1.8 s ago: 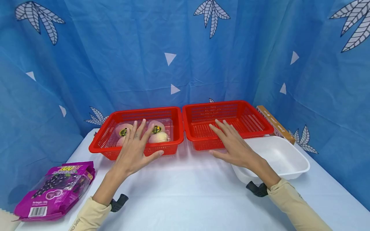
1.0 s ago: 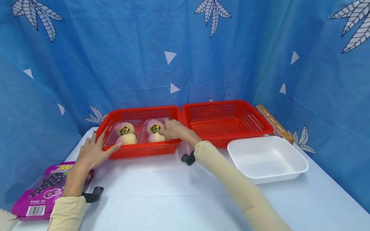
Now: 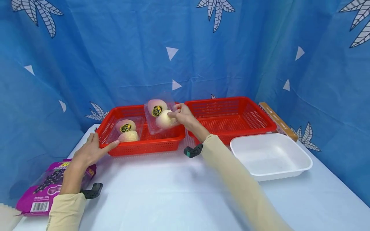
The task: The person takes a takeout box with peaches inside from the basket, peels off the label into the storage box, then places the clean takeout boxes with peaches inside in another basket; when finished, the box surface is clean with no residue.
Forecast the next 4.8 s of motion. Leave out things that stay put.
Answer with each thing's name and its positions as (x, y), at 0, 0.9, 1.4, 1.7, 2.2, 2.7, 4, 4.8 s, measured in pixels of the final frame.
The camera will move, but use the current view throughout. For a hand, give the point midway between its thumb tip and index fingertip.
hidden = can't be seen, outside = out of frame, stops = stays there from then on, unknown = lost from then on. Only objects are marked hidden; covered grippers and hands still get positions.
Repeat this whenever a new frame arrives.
clear plastic box of peaches: (161, 114) (187, 166) stops
black and yellow sticker label: (157, 111) (190, 164) (187, 162) (188, 160) (187, 159) (186, 159) (186, 158) (223, 146)
left hand: (103, 137) (103, 137) (103, 137) (105, 136) (167, 156) (176, 160) stops
right hand: (170, 112) (198, 149) (197, 149) (198, 151) (189, 158) (188, 159) (185, 155) (220, 142)

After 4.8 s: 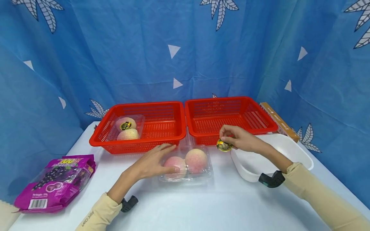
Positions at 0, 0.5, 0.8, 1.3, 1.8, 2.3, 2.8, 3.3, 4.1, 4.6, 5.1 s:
clear plastic box of peaches: (186, 164) (186, 164) (186, 164) (186, 164) (186, 164) (186, 164) (185, 165) (190, 174) (228, 143) (240, 109) (236, 115)
black and yellow sticker label: (224, 145) (250, 156) (250, 158) stops
left hand: (177, 159) (176, 158) (176, 158) (176, 158) (176, 159) (176, 158) (176, 160) (177, 162) (180, 131) (194, 124) (191, 123)
right hand: (221, 141) (245, 152) (247, 156) (248, 159) (250, 161) (223, 147) (192, 152) (204, 167) (245, 141) (255, 107) (247, 111)

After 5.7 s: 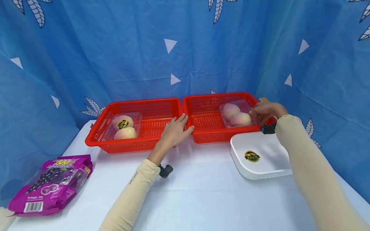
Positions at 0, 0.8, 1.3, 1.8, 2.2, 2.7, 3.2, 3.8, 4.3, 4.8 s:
clear plastic box of peaches: (124, 127) (124, 127) (124, 127) (124, 128) (129, 126) (135, 121) (153, 116) (193, 165) (190, 164) (190, 163)
black and yellow sticker label: (123, 124) (123, 124) (123, 124) (123, 124) (126, 122) (132, 116) (154, 109) (196, 160) (192, 158) (191, 156)
left hand: (190, 122) (153, 123) (101, 132) (99, 135) (100, 135) (100, 135) (100, 134) (98, 134) (99, 134) (138, 131)
right hand: (251, 118) (212, 107) (158, 118) (131, 133) (135, 127) (144, 119) (173, 112) (206, 145) stops

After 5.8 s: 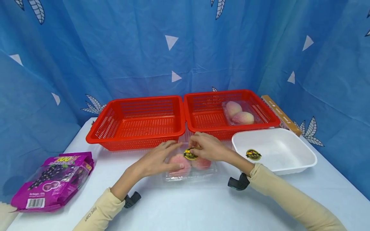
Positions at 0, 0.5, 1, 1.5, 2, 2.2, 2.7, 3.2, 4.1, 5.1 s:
clear plastic box of peaches: (190, 161) (190, 161) (190, 161) (190, 162) (190, 161) (191, 161) (190, 161) (190, 161) (191, 162) (204, 172)
black and yellow sticker label: (191, 154) (197, 145) (250, 141) (273, 151) (275, 153) stops
right hand: (190, 153) (199, 143) (249, 140) (271, 149) (272, 153) (272, 153) (274, 155) (264, 151) (194, 146) (221, 165)

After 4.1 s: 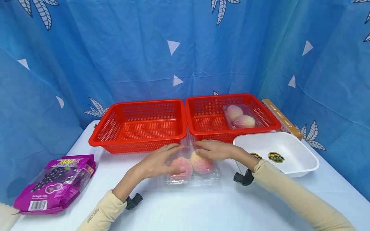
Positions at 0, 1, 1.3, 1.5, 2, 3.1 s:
clear plastic box of peaches: (192, 164) (206, 175) (222, 158) (231, 136) (218, 108) hidden
left hand: (184, 158) (184, 151) (182, 127) (185, 123) (191, 125) unknown
right hand: (195, 149) (222, 168) (240, 154) (250, 135) (232, 105) unknown

